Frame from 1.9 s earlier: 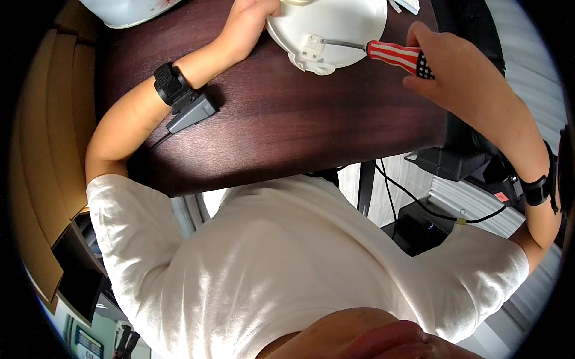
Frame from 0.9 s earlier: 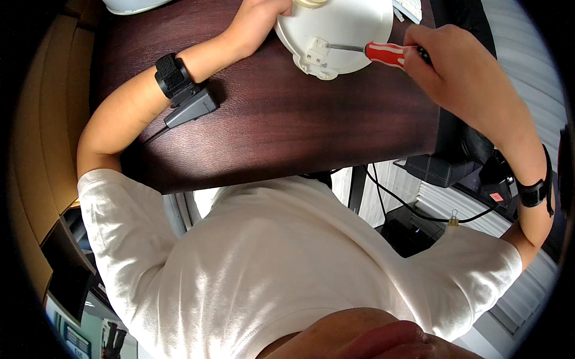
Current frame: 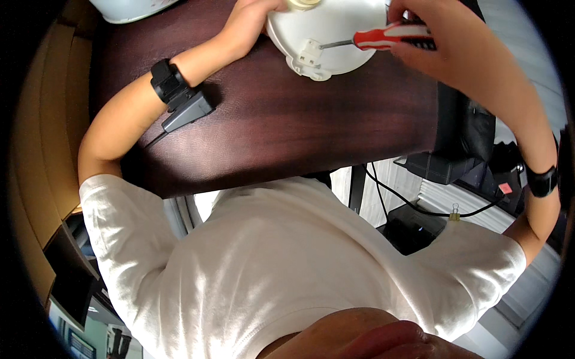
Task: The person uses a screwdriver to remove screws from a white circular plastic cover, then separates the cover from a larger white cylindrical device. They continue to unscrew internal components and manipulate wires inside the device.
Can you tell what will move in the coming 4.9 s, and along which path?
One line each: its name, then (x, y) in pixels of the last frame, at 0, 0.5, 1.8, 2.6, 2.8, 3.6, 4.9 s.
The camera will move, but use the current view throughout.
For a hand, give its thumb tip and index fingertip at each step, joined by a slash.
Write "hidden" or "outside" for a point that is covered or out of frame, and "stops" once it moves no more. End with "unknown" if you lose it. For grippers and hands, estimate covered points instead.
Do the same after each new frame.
stars-and-stripes screwdriver: (377, 39) (383, 31) (378, 28) (365, 61) (365, 61) (362, 68) (348, 56)
white circular plastic cover: (325, 27) (325, 23) (318, 24) (309, 58) (310, 58) (301, 52) (298, 50)
small metal screw: (320, 47) (330, 44) (332, 49) (306, 86) (308, 86) (316, 93) (310, 85)
left hand: (278, 3)/outside (274, 1)/outside outside (297, 4)/outside outside (263, 50)/(286, 18) (263, 55)/(283, 23)
right hand: (392, 54)/(414, 33) (405, 32)/(421, 25) (397, 31)/(415, 7) (395, 73)/(403, 49) (398, 80)/(406, 56) (401, 82)/(405, 56) (396, 86)/(392, 58)

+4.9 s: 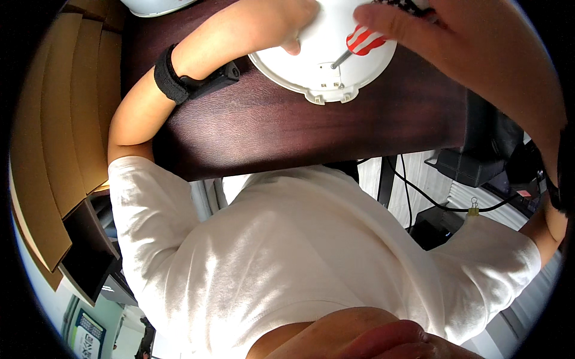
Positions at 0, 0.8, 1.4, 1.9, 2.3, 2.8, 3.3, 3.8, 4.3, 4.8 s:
stars-and-stripes screwdriver: (367, 38) (371, 42) (373, 41) (382, 45) (343, 58) (376, 33) (394, 19) (398, 3) (416, 10) (418, 13)
white circular plastic cover: (323, 39) (325, 40) (323, 39) (337, 31) (328, 31) (325, 38) (325, 35) stops
small metal screw: (333, 66) (336, 65) (334, 63) (331, 73) (325, 64) (318, 54) (331, 41) (330, 22) hidden hidden
left hand: (290, 45)/(307, 14) (294, 40)/(308, 7) (289, 39)/(313, 11) (310, 52)/(321, 26) (302, 49)/(318, 20) (297, 48)/(314, 18) (303, 50)/(311, 20) (333, 30)/(324, 18) (331, 43)/(323, 39) outside
right hand: (415, 65)/(409, 38) (427, 82)/(421, 52) (422, 71)/(411, 41) (420, 54)/(403, 19) (403, 55)/(385, 24) (440, 32)/(425, 1) (458, 23)/outside (468, 19)/outside (477, 12)/outside (471, 16)/outside

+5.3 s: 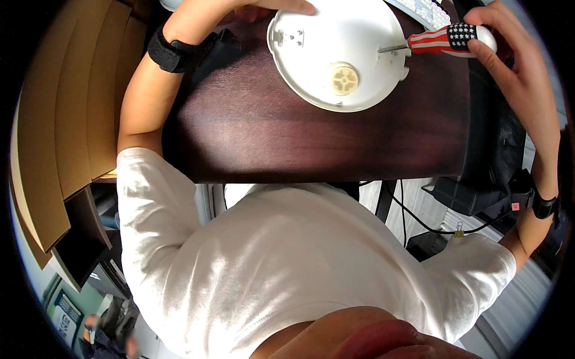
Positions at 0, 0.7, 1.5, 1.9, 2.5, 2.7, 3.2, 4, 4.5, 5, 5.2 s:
stars-and-stripes screwdriver: (433, 41) (411, 45) (398, 64) (399, 67) (401, 89) (402, 91) (402, 89) (403, 98) stops
white circular plastic cover: (338, 52) (331, 56) (336, 65) (339, 69) (338, 70) (339, 70) (342, 71) stops
small metal screw: (299, 32) (326, 81) (333, 90) (337, 93) stops
left hand: (313, 10)/(277, 0) (310, 48)/(337, 13) (313, 67)/(337, 29) (319, 71)/(349, 35) (323, 90)/(352, 56) (324, 95)/(356, 58) (324, 91)/(351, 56) (328, 99)/(358, 59) (329, 98)/(357, 59) (329, 93)/(355, 56) (330, 92)/(355, 55)
right hand: (478, 52)/(469, 26) (445, 49)/(431, 20) (451, 76)/(438, 40) (442, 86)/(426, 50) (445, 109)/(424, 68) (445, 111)/(425, 72) (438, 102)/(425, 65) (434, 90)/(430, 77) (440, 118)/(424, 79) (437, 92)/(431, 70) (438, 105)/(418, 72)

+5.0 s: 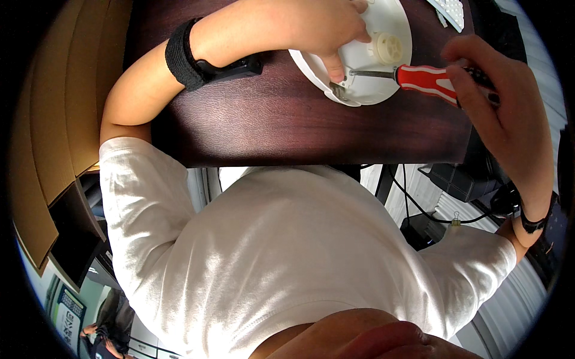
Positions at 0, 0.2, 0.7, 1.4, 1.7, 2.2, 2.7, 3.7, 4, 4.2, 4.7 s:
stars-and-stripes screwdriver: (425, 81) (424, 84) (427, 74) (444, 95) (443, 89) (442, 103) (431, 95) (432, 95) (433, 96) (434, 106) (432, 113)
white circular plastic cover: (351, 48) (352, 48) (352, 48) (375, 39) (371, 37) (369, 44) (354, 51) stops
left hand: (336, 70)/(365, 32) (336, 69)/(365, 31) (335, 67)/(363, 30) (359, 87)/(384, 47) (358, 87)/(385, 46) (345, 87)/(377, 54) (338, 78)/(361, 39) stops
right hand: (459, 83)/(455, 58) (460, 97)/(445, 59) (472, 72)/(460, 46) (479, 82)/(475, 69) (478, 87)/(472, 63) (478, 100)/(479, 78) (462, 112)/(467, 52) (473, 105)/(466, 61) (470, 112)/(460, 74) (464, 133)/(460, 97) (461, 139)/(459, 109)

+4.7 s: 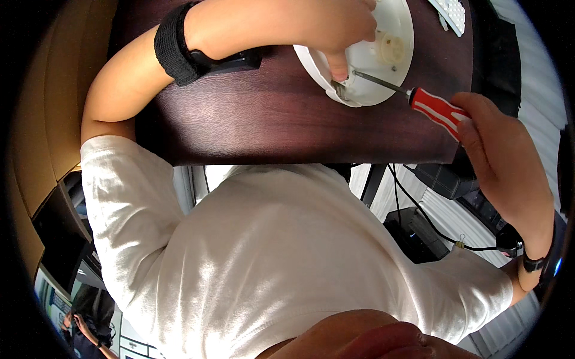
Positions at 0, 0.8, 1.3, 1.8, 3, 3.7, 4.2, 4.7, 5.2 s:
stars-and-stripes screwdriver: (431, 107) (435, 98) (435, 97) (437, 99) (437, 97) (433, 98) (429, 90) (431, 86) (434, 87)
right hand: (459, 134)/(458, 105) (467, 121)/(467, 92) (470, 131)/(466, 80) (469, 132)/(468, 93) (471, 126)/(471, 92) (466, 133)/(467, 94) (460, 109)/(468, 83) (463, 99)/(469, 53) (468, 113)/(467, 69)

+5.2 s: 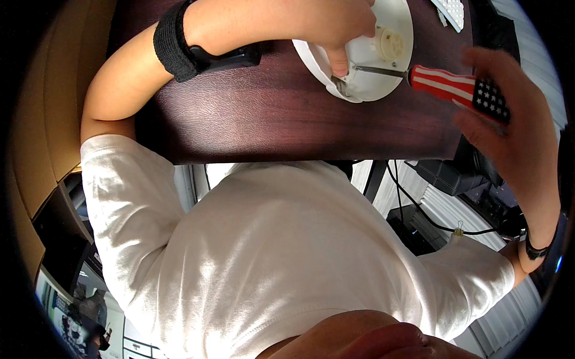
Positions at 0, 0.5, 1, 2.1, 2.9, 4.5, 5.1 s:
stars-and-stripes screwdriver: (437, 83) (447, 102) (456, 96) (451, 100) (445, 91) (449, 103) (457, 95)
white circular plastic cover: (354, 41) (356, 43) (356, 43) (354, 43) (355, 43) (364, 49) (362, 48)
small metal screw: (356, 67) (371, 77) (400, 76) (394, 82) (388, 72) (388, 77) (381, 57)
left hand: (341, 66)/(363, 25) (340, 69)/(361, 28) (344, 75)/(365, 31) (340, 68)/(362, 26) (341, 69)/(364, 28) (355, 75)/(372, 52) (379, 55)/(375, 49)
right hand: (471, 109)/(470, 65) (480, 131)/(474, 92) (482, 118)/(482, 88) (480, 122)/(478, 95) (474, 116)/(471, 82) (474, 121)/(474, 94) (485, 121)/(485, 93)

